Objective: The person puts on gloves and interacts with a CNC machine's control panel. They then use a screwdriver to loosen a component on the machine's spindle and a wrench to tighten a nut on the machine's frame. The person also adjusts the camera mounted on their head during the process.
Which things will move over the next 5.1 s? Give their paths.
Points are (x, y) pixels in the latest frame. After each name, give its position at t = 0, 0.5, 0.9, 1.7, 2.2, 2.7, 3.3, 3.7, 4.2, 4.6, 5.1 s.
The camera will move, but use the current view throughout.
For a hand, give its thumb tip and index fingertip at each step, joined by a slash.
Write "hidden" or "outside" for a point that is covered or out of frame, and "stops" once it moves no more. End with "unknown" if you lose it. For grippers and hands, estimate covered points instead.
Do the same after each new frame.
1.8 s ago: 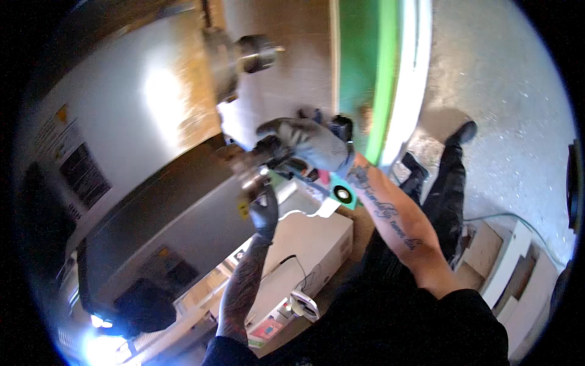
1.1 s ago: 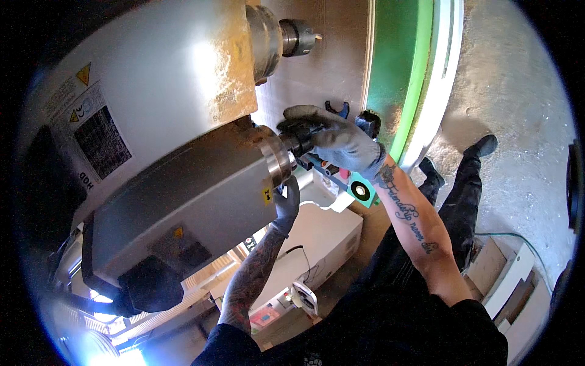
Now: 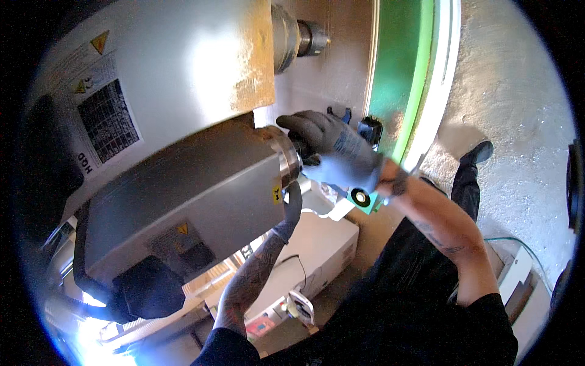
silver open-ended wrench: (285, 183) (287, 173) (293, 164) (317, 185) (370, 70) (337, 35) (378, 73) (376, 158) (344, 212) (360, 216) (355, 207)
red-handled collet spanner: (342, 171) (342, 171) (341, 149) (355, 161) (338, 165) (331, 154) (330, 188) (301, 201) (266, 160) (256, 166) (256, 166)
left hand: (292, 186)/(288, 181) (302, 184)/(287, 175) (312, 193)/(297, 185) (340, 220)/(345, 214) (398, 28)/(431, 33) outside (393, 41)/(416, 15) (413, 153)/(450, 181) (365, 238)/(378, 256) (363, 261)/(376, 262) (330, 243)/(337, 233)
right hand: (297, 156)/(284, 120) (329, 144)/(334, 121) (340, 176)/(338, 146) (356, 178)/(354, 166) (351, 197)/(349, 177) (349, 209)/(345, 190) (334, 218)/(329, 199) (317, 189)/(293, 195) (278, 154)/(260, 137) (384, 226)/(364, 191) (355, 223)/(358, 214)

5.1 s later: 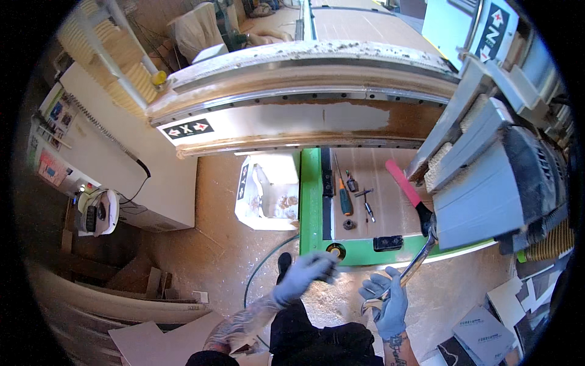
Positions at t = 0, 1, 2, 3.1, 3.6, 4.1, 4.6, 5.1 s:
silver open-ended wrench: (409, 272) (401, 244) (395, 244) (381, 313) (411, 332) (432, 283) (423, 246) (410, 227)
red-handled collet spanner: (409, 192) (409, 192) (407, 189) (372, 279) (403, 329) (433, 298) (446, 264) (458, 237)
left hand: (329, 262)/(336, 261) (261, 155)/(274, 165) (400, 184)/(395, 200) (347, 277)/(346, 284) (374, 363)/(385, 337) (393, 331)/(407, 291) (404, 274)/(410, 254) (394, 261)/(403, 242)
right hand: (398, 277)/(385, 272) (375, 243)/(358, 260) (370, 241)/(352, 253) (365, 299)/(362, 289) (386, 327)/(378, 318) (414, 292)/(409, 281) (435, 254)/(426, 246) (453, 233)/(448, 217)

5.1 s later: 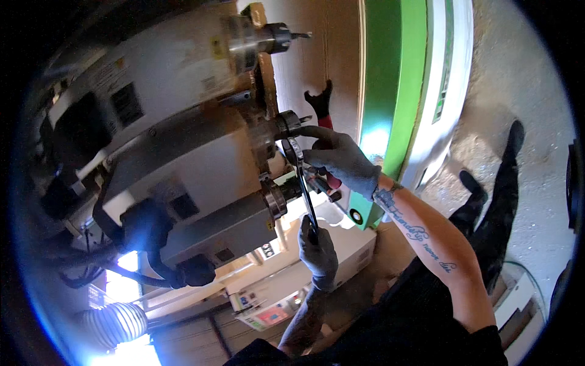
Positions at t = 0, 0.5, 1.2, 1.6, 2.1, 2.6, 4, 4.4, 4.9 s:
silver open-ended wrench: (305, 192) (284, 195) (278, 205) (278, 207) (282, 206) (290, 201) (290, 186) (303, 180) (308, 174)
red-handled collet spanner: (324, 124) (314, 127) (312, 127) (318, 121) (315, 120) (314, 115) (367, 110) (369, 110) (337, 108)
left hand: (320, 230)/(305, 218) (312, 231)/(295, 219) (312, 230)/(309, 227) (314, 230)/(308, 226) (315, 232)/(307, 227) (317, 236)/(302, 225) (306, 215)/(305, 211) (313, 211)/(314, 212) (315, 208)/(316, 208)
right hand: (305, 154)/(301, 135) (295, 145)/(283, 139) (288, 143)/(279, 147) (292, 131)/(286, 142) (286, 137)/(282, 142) (293, 135)/(283, 130) (376, 139)/(365, 108) (396, 104)/(386, 91) (364, 98)/(361, 92)

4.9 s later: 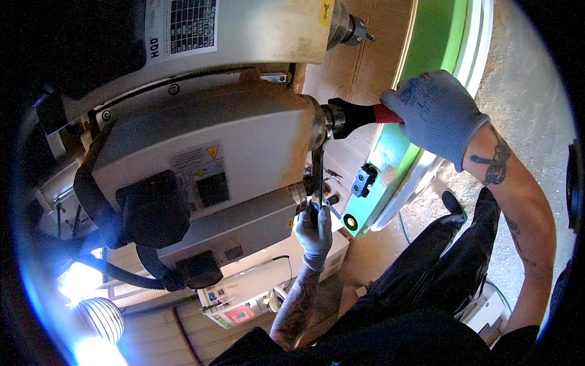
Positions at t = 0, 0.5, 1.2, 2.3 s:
silver open-ended wrench: (317, 174) (320, 170) (319, 163) (321, 158)
red-handled collet spanner: (377, 113) (377, 117) (373, 81) (346, 157)
left hand: (321, 209)/(320, 209) (323, 207)/(324, 208) (326, 190)/(320, 181) (324, 199)/(324, 196)
right hand: (405, 111)/(402, 104) (405, 115)/(403, 108) (407, 74)/(412, 57) (339, 186)/(350, 168)

